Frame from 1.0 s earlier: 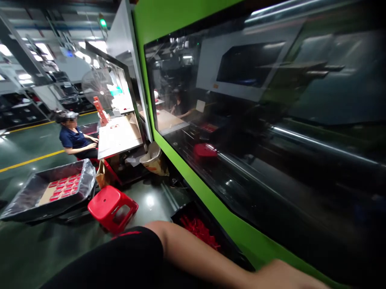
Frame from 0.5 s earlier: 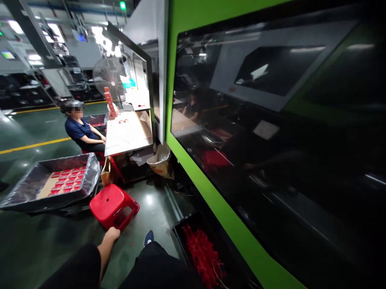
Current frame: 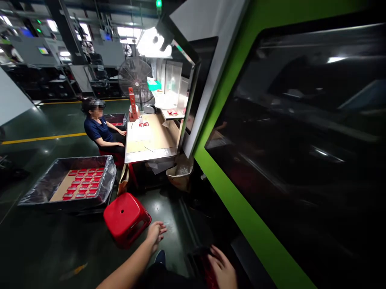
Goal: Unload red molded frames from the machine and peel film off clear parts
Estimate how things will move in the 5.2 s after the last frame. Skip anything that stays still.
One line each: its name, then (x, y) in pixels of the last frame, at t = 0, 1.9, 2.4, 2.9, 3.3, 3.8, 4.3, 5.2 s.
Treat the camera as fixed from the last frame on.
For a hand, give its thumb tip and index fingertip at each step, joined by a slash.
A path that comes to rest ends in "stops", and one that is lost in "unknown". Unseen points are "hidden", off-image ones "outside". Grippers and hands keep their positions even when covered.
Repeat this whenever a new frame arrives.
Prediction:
white utility knife: (149, 149) (149, 149) (149, 149) (151, 148) (152, 147) (166, 150) (166, 145) (163, 143)
red plastic stool: (126, 218) (140, 207) hidden hidden hidden hidden hidden hidden
left hand: (163, 220)/(165, 221) (151, 202)/(145, 205) (141, 194)/(139, 197) (131, 187)/(131, 190) (141, 160)/(143, 155) (144, 162)/(146, 155) (152, 159)/(152, 153) (165, 160)/(167, 154)

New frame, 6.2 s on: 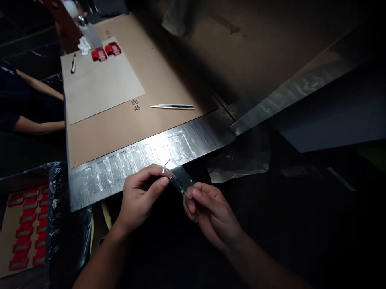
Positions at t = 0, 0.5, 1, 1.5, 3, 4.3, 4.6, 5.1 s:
clear plastic part with film: (180, 178) (162, 193) (162, 189) (160, 195) (217, 211) (218, 207) (211, 205) (201, 204)
left hand: (168, 178)/(171, 177) (144, 190)/(148, 191) (153, 194)/(153, 195) (154, 195)/(153, 200) (227, 286)/outside (227, 257)/(231, 281) (209, 248)/(213, 249) (192, 209)/(189, 209)
right hand: (192, 189)/(189, 200) (172, 205)/(174, 218) (172, 200)/(173, 212) (170, 211)/(170, 222) (224, 226)/(227, 240) (229, 232)/(229, 244) (222, 230)/(225, 241) (211, 228)/(214, 238)

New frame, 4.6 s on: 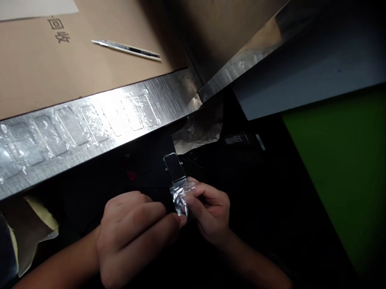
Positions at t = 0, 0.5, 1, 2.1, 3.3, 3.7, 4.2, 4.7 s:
clear plastic part with film: (176, 174) (165, 175) (152, 174) (137, 185) (130, 172) (133, 187) (147, 119) (96, 44)
left hand: (173, 219)/(177, 220) (155, 182)/(151, 183) (167, 194)/(122, 158) (109, 183)/(80, 164) (138, 264)/(150, 180) (76, 247)/(77, 163) (90, 190)/(86, 168) (135, 128)/(134, 105)
right hand: (185, 196)/(187, 205) (175, 197)/(177, 206) (166, 199)/(168, 206) (158, 204)/(158, 213) (148, 190)/(152, 202) (148, 197)/(155, 208) (158, 133)/(158, 144) (116, 54)/(121, 59)

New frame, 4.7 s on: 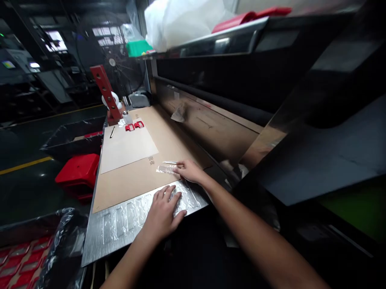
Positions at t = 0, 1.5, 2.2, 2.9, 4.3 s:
clear plastic part with film: hidden (186, 229) (183, 229) (190, 235) (208, 259)
left hand: (182, 210)/(182, 193) (182, 218)/(179, 226) (174, 220)/(175, 226) (181, 244)/(181, 254) outside
right hand: (173, 169)/(175, 169) (193, 247)/(192, 253) (192, 242)/(193, 257) (202, 257)/(200, 265) (219, 276)/outside

